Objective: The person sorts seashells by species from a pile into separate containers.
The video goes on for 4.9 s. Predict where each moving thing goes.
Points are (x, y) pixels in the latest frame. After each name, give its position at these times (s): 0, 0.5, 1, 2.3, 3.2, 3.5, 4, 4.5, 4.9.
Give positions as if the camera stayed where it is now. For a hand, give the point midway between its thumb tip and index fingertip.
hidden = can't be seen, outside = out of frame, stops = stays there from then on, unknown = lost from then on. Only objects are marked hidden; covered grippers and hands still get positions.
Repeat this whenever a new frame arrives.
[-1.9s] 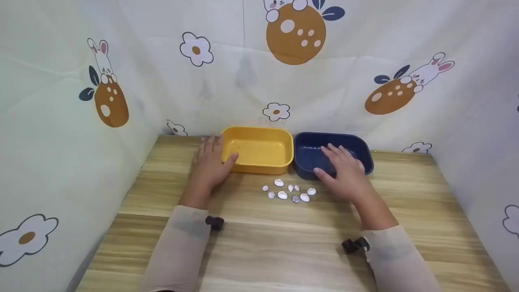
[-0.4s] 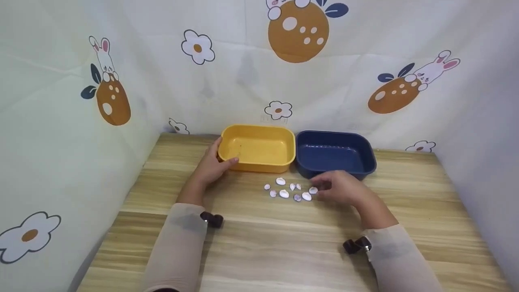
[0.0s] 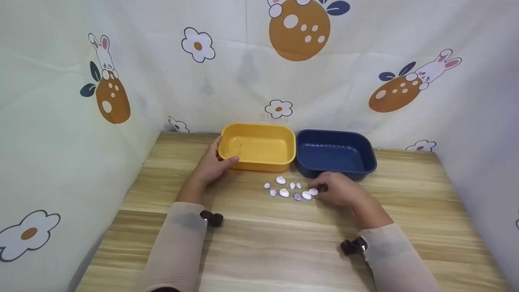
round white seashell: (313, 191) (313, 191) (310, 182) (269, 145) hidden hidden hidden hidden hidden
right hand: (311, 195) (311, 196) (307, 188) (265, 149) (275, 157) (285, 165) (295, 175) (306, 183) (304, 195)

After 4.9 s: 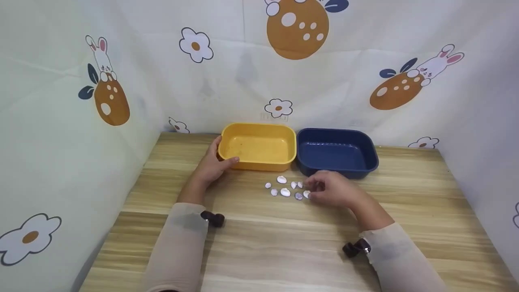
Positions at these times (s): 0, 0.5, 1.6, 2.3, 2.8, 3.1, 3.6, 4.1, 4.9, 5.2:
oval white seashell: (307, 194) (308, 195) (304, 192) (291, 178) (280, 159) (274, 152) (267, 145) hidden hidden hidden
right hand: (305, 194) (305, 199) (301, 198) (288, 185) (276, 165) (270, 157) (264, 149) (266, 150) (290, 169) (300, 177)

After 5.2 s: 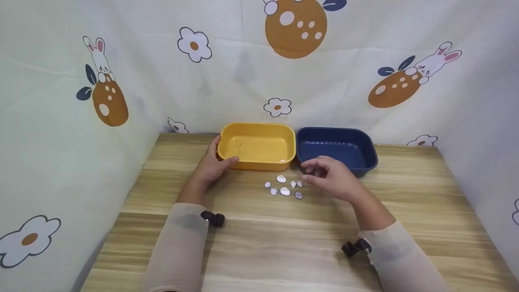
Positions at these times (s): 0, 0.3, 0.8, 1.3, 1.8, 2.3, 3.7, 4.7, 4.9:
small purplish seashell: (298, 195) (298, 195) (298, 195) (297, 195) (298, 196) (299, 192) (346, 152) hidden hidden
right hand: (299, 176) (299, 179) (295, 192) (293, 197) (295, 200) (295, 197) (343, 155) (313, 169) (307, 174)

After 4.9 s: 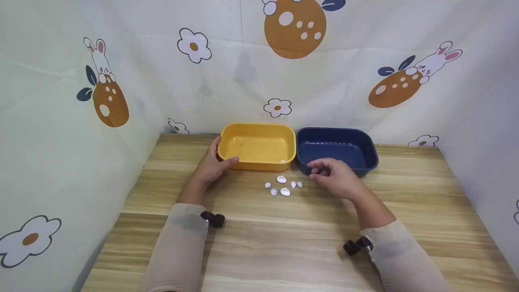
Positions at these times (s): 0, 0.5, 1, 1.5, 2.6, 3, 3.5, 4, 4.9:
tiny white seashell: (299, 184) (299, 184) (300, 184) (304, 193) (318, 171) (340, 155) (340, 162) hidden hidden
right hand: (307, 175) (300, 190) (297, 191) (301, 197) (315, 175) (336, 160) (340, 155) (318, 158) (291, 169)

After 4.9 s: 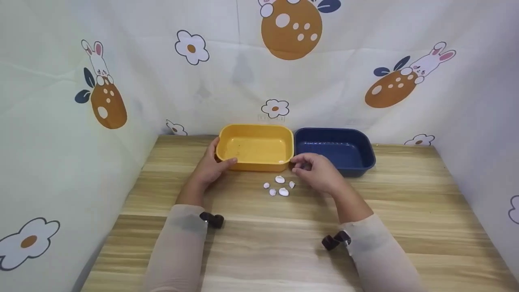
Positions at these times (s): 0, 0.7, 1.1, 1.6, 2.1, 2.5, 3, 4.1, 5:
small pointed white seashell: (292, 184) (292, 184) (292, 184) (292, 188) (293, 182) (303, 171) (323, 157) (330, 165) (330, 165)
right hand: (290, 169) (288, 186) (289, 190) (290, 193) (292, 187) (301, 175) (320, 163) (322, 156) (293, 171)

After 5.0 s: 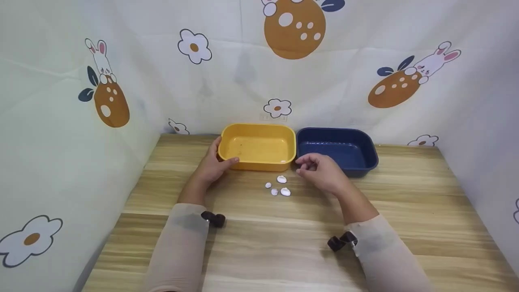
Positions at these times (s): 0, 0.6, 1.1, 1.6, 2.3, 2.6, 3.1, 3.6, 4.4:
white cowrie seashell: (285, 191) (285, 191) (285, 193) (286, 193) (284, 172) (278, 159) (270, 143) (263, 154) (263, 154)
right hand: (295, 171) (284, 195) (282, 199) (281, 199) (279, 176) (273, 164) (265, 147) (263, 145) (273, 164)

